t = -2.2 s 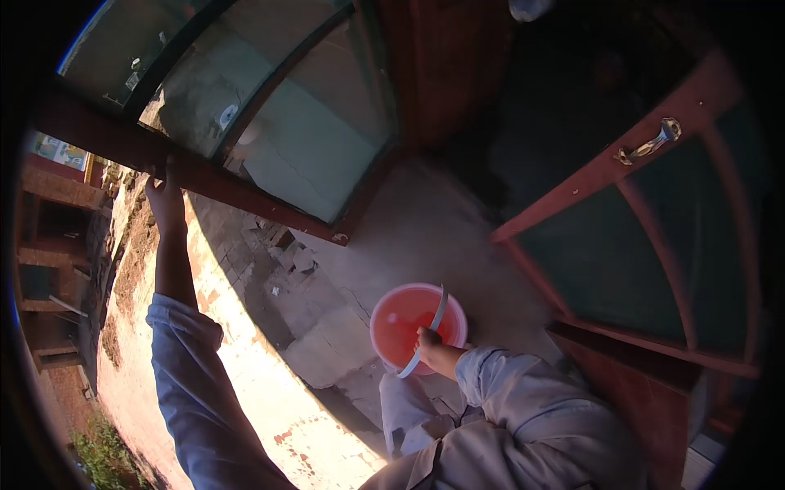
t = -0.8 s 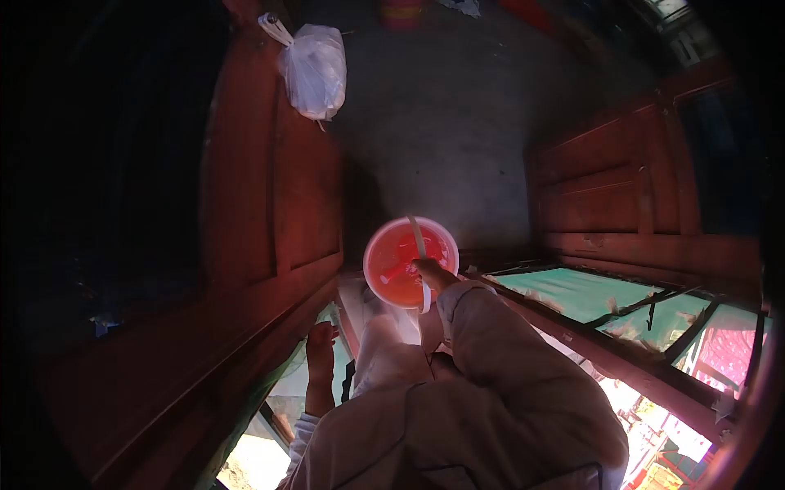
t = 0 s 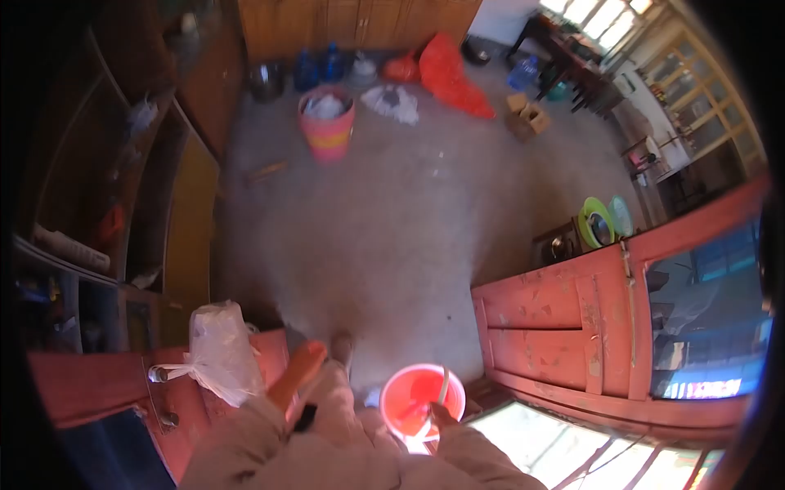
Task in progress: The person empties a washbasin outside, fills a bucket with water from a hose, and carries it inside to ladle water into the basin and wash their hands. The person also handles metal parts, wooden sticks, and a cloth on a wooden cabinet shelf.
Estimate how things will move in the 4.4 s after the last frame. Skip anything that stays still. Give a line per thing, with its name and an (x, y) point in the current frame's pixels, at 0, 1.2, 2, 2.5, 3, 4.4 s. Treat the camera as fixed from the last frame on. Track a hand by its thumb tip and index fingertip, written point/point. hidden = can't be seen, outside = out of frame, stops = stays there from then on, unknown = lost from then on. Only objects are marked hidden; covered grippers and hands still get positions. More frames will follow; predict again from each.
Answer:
pink plastic bucket: (422, 402) (407, 161) (397, 113) (398, 113) (398, 113) hidden
left hand: (326, 348)/(326, 348) (280, 193)/(283, 199) (354, 154)/(357, 162) (359, 116)/(361, 123) (355, 88)/(355, 96) (571, 100)/(571, 102)
right hand: (429, 397)/(430, 399) (411, 137)/(411, 142) (399, 94)/(400, 95) (423, 106)/(426, 109) (461, 110)/(460, 113) (602, 80)/(599, 83)

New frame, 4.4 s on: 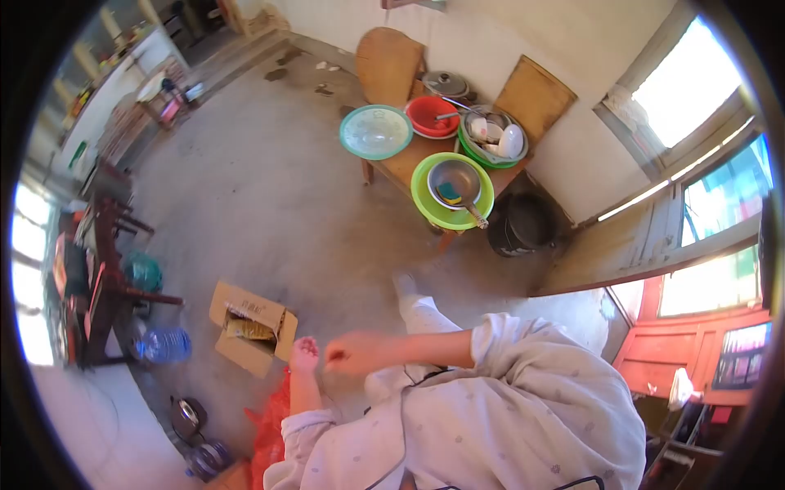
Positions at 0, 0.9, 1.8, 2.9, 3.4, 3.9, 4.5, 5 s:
white floral washbasin: (151, 87) (151, 87) (151, 87) (149, 85) (144, 83) (120, 98) (114, 143) (117, 154)
left hand: (300, 338)/(304, 337) (216, 262)/(218, 262) (150, 137)/(152, 137) (137, 90)/(139, 89) (134, 90)/(135, 90) (140, 95)/(141, 96) (133, 105)/(135, 109) (126, 126)/(130, 131)
right hand: (332, 368)/(334, 363) (213, 121)/(217, 126) (157, 68)/(159, 70) (153, 83)/(154, 86) (152, 75)/(152, 76) (131, 84)/(131, 86) (118, 125)/(119, 128) (111, 156)/(115, 160)

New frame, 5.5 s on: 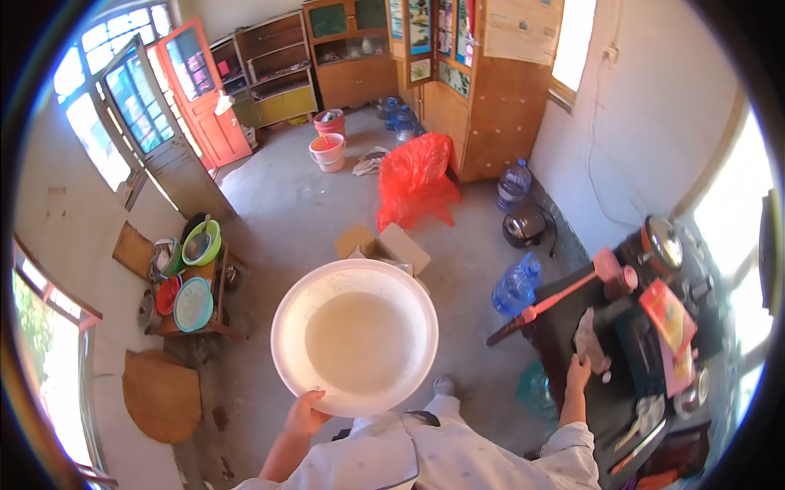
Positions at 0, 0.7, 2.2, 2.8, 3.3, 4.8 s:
white floral washbasin: (355, 337) (328, 228) (248, 108) (300, 91) (326, 103) (327, 115)
left hand: (320, 393)/(326, 384) (315, 285)/(319, 287) (236, 120)/(237, 122) (287, 95)/(288, 98) (312, 104)/(314, 106) (307, 111)/(307, 114)
right hand: (575, 355)/(584, 353) (571, 286)/(577, 281) (285, 127)/(286, 129) (307, 115)/(306, 116) (321, 136)/(319, 138) (312, 135)/(311, 135)

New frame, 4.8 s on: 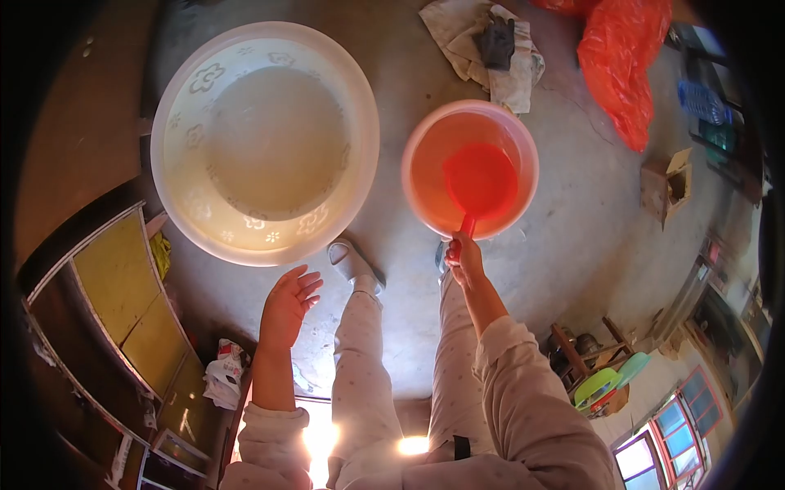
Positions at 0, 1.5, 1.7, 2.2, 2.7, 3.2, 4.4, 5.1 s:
red plastic ladle: (480, 184) (308, 85) (301, 151) (488, 165) (470, 173) (401, 153) (479, 197) hidden
left hand: (291, 277)/(305, 269) (258, 131)/(262, 130) (249, 140)/(256, 136) (236, 167)/(249, 160) (232, 168)/(248, 161) (258, 169)/(267, 165) (133, 282)/(132, 267) (177, 473)/(179, 468)
right hand: (456, 233)/(458, 239) (334, 200)/(350, 184) (354, 209)/(367, 181) (477, 218)/(492, 214) (480, 220)/(466, 224) (433, 270)/(430, 254) (494, 210)/(480, 208) (93, 400)/(96, 397)

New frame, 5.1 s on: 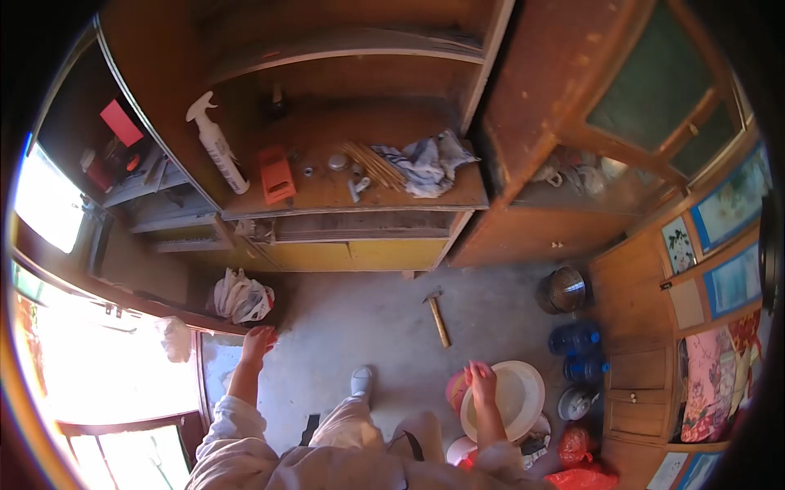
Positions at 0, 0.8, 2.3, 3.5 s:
white cloth with blue stripes: (420, 164) (420, 164) (428, 120) (371, 149)
small metal faucet part: (358, 187) (354, 179) (326, 155) (317, 140)
left hand: (270, 328)/(272, 329) (355, 181)/(353, 171) (318, 142)/(319, 146) (307, 142)/(309, 151)
right hand: (472, 363)/(471, 365) (396, 161)/(394, 159) (429, 83)/(423, 84) (381, 115)/(386, 119)

